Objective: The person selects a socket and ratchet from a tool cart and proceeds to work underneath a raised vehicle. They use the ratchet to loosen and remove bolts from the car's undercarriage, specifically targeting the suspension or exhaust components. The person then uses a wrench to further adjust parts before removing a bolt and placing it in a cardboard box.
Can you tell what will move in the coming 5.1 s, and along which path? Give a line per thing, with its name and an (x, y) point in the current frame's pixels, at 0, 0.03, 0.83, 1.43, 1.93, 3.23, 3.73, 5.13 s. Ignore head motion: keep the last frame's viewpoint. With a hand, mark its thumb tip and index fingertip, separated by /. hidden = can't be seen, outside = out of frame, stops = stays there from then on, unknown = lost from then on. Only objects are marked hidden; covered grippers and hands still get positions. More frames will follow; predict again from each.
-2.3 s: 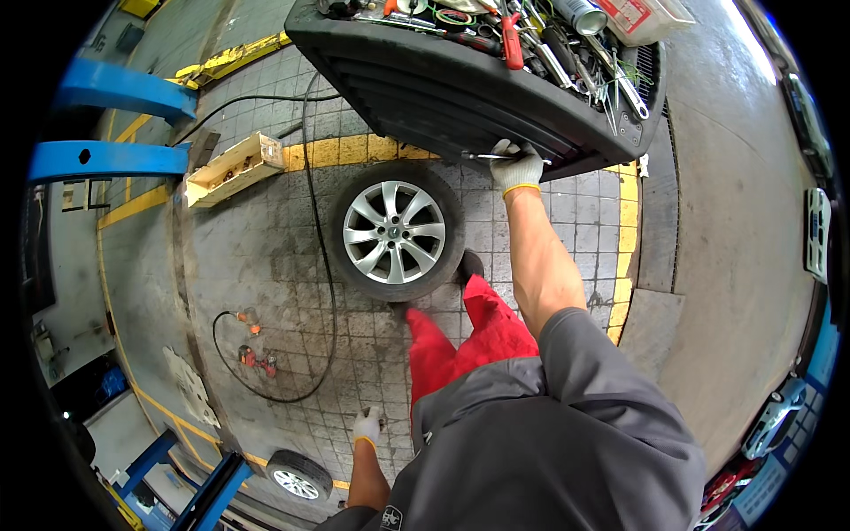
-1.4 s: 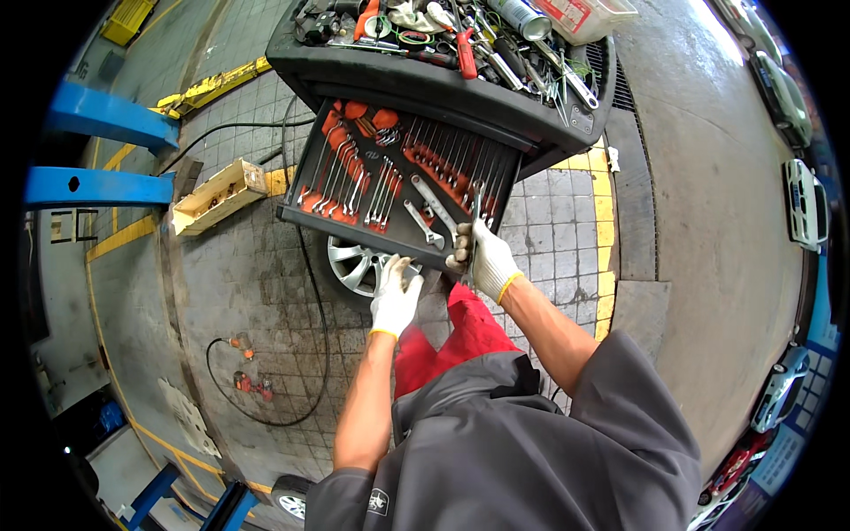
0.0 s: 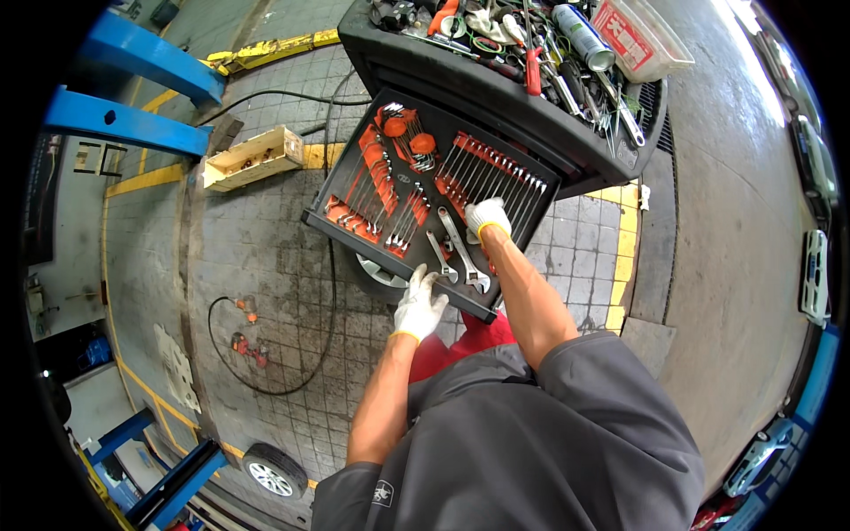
steel combination wrench: hidden hidden (550, 297) (575, 292) (539, 261) hidden (461, 311) (494, 220)
black drawer of wrenches: (432, 199) (432, 201) (455, 162) (461, 144) hidden hidden hidden hidden
black drawer of sockets: hidden hidden hidden hidden (441, 184) (434, 203) (437, 204) hidden
yellow-handled needle-nose pliers: hidden hidden hidden hidden (353, 208) (353, 208) (353, 208) (364, 331)
orange-handled pliers: hidden hidden hidden hidden (354, 182) (324, 204) (320, 221) (369, 364)
left hand: (443, 299)/(434, 274) (443, 299)/(433, 274) (485, 169)/(479, 164) (490, 155)/(491, 158) (396, 245)/(384, 238) (334, 219)/(331, 198) (319, 184)/(322, 186) (374, 341)/(367, 334)
right hand: (470, 211)/(486, 213) (471, 212)/(483, 216) (546, 282)/(526, 290) (572, 280)/(552, 284) (528, 267)/(522, 271) (465, 329)/(479, 307) (462, 327)/(478, 306) (499, 201)/(484, 202)

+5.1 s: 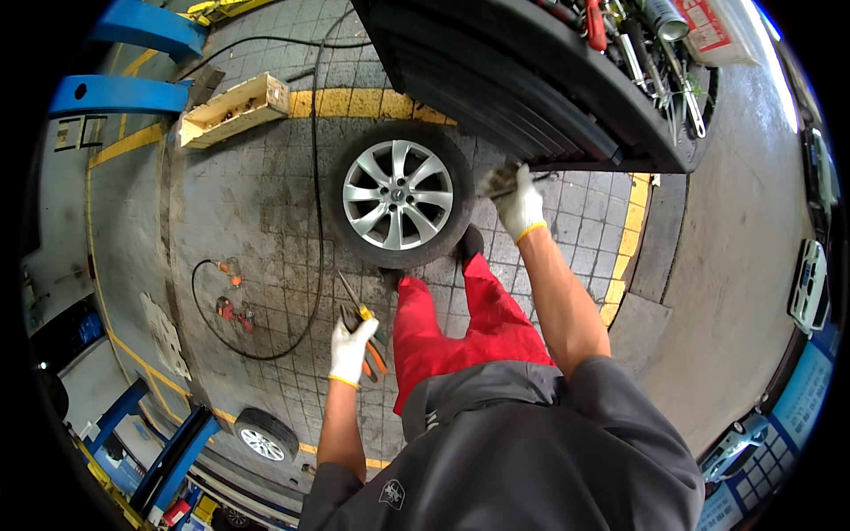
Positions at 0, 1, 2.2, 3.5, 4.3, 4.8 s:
steel combination wrench: (518, 185) (466, 252) (539, 200) (544, 212) (540, 203) (543, 214)
black drawer of pliers and screwdrivers: (458, 119) (453, 144) (451, 165) stops
yellow-handled needle-nose pliers: (360, 307) (382, 276) (458, 204) (437, 179) (436, 177) (449, 189)
orange-handled pliers: (367, 348) (385, 322) (463, 187) (499, 178) (497, 181) (504, 183)
left hand: (372, 320)/(364, 311) (393, 297)/(387, 286) (460, 224)/(434, 208) (467, 214)/(458, 187) (450, 237)/(455, 210) (450, 210)/(436, 186)
right hand: (526, 164)/(508, 162) (476, 232)/(474, 227) (521, 200)/(534, 199) (521, 214)/(530, 209) (522, 201)/(528, 201) (522, 212)/(528, 213)

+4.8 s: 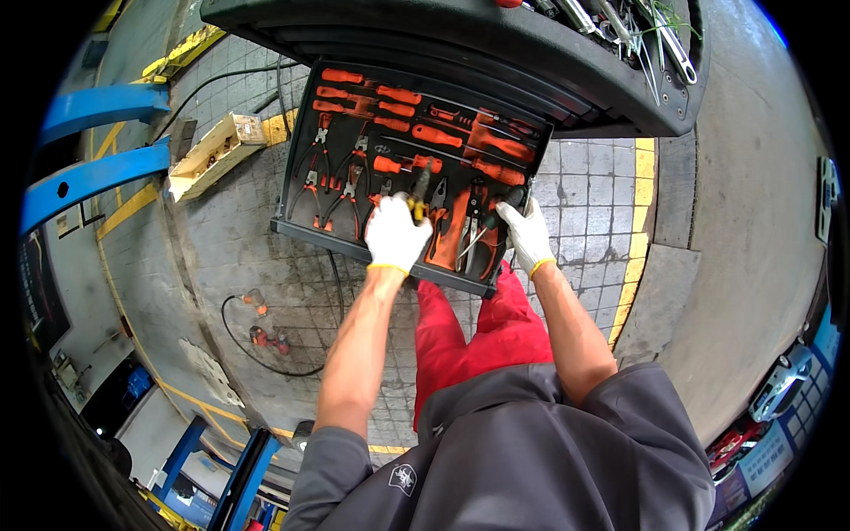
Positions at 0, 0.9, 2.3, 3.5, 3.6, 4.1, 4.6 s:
steel combination wrench: (525, 202) (457, 187) (501, 121) (484, 155) (476, 148) (500, 125) (482, 268)
black drawer of wrenches: hidden hidden (420, 72) (423, 91) (418, 84) hidden hidden
black drawer of sockets: hidden hidden hidden hidden hidden (414, 63) (408, 130)
left hand: (423, 220)/(403, 199) (404, 286)/(389, 269) (387, 361)/(378, 354) (382, 346)/(373, 337) (384, 351)/(375, 342) (384, 349)/(375, 339) (383, 288)/(365, 267)
right hand: (500, 205)/(508, 203) (428, 185)/(439, 187) (513, 107)/(518, 104) (502, 139)/(504, 137) (507, 119)/(505, 116) (515, 103)/(521, 101) (460, 269)/(442, 259)

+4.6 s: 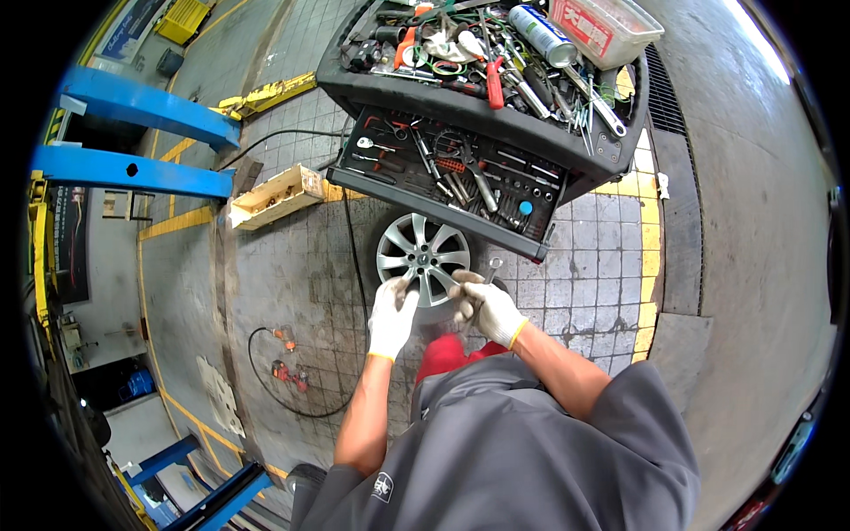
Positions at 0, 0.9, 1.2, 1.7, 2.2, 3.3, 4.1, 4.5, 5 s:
steel combination wrench: (487, 281) hidden hidden hidden hidden hidden hidden (558, 322) (571, 319)
chrome ratchet with black grip: (377, 146) (365, 197) (362, 210) hidden hidden (344, 217) (552, 311) (565, 312) (573, 306)
left hand: (414, 295)/(403, 279) (426, 294)/(407, 275) (389, 362)/(374, 353) (384, 406)/(389, 408) (346, 400)/(353, 400) (377, 393)/(378, 395) (486, 240)/(483, 229) (496, 231)/(493, 222) (486, 207)/(482, 200)
right hand: (472, 280)/(459, 274) (375, 240)/(383, 219) (374, 213)/(377, 205) (390, 182)/(386, 156) (333, 194)/(339, 171) (353, 218)/(360, 216) (535, 325)/(544, 323) (545, 324)/(543, 324) (557, 313)/(549, 319)

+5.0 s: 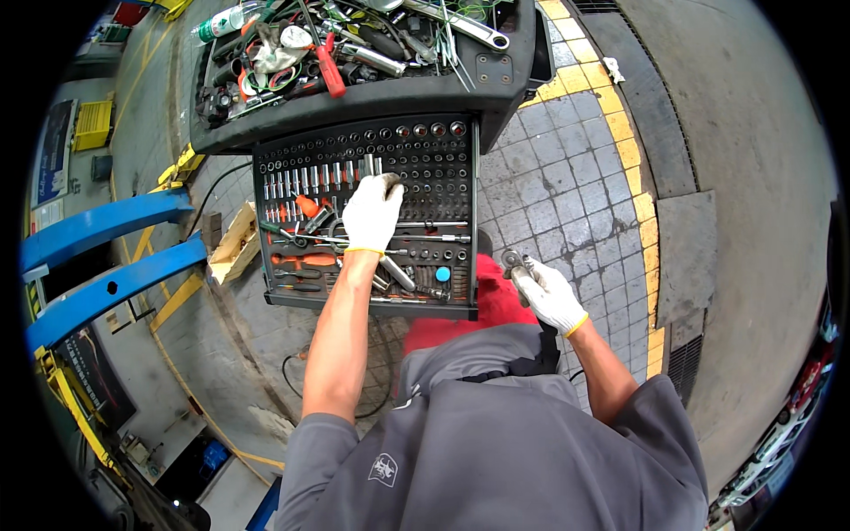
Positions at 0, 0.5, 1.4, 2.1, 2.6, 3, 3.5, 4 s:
left hand: (399, 187)/(394, 181) (382, 165)/(380, 157) (375, 161)/(376, 151) (372, 166)/(372, 156) (376, 178)/(376, 167) (384, 190)/(384, 180) (404, 167)/(401, 155) (423, 161)/(417, 153)

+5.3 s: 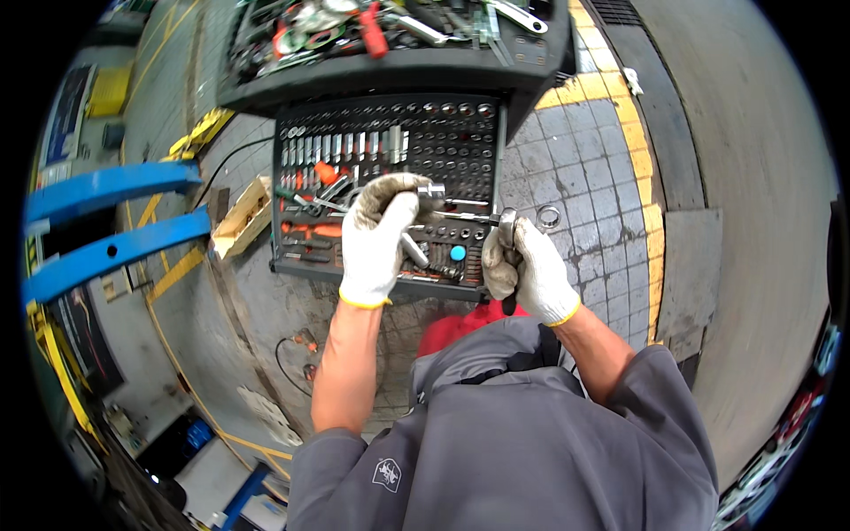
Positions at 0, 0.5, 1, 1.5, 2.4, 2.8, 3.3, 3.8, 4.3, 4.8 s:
steel combination wrench: (538, 228) (353, 413) (303, 480) (240, 487) (216, 510) (208, 502) (191, 500) (177, 510) (170, 524) (167, 516)
chrome ratchet with black grip: (507, 252) (347, 425) (318, 479) (269, 483) outside outside outside outside outside outside
chrome socket: (432, 191) (321, 424) (298, 471) (250, 475) outside outside outside outside outside outside
left hand: (407, 198)/(413, 180) (308, 428)/(309, 419) (337, 484)/(324, 463) (282, 489)/(278, 486) outside outside outside outside outside outside/(165, 526)
right hand: (513, 216)/(495, 259) (331, 418)/(344, 427) (308, 489)/(308, 484) (236, 489)/(244, 486) (196, 512)/(197, 503) (196, 504)/(194, 495) (189, 502)/(186, 496) (180, 515)/(172, 505) (177, 523)/(166, 518) (177, 515)/(165, 508)

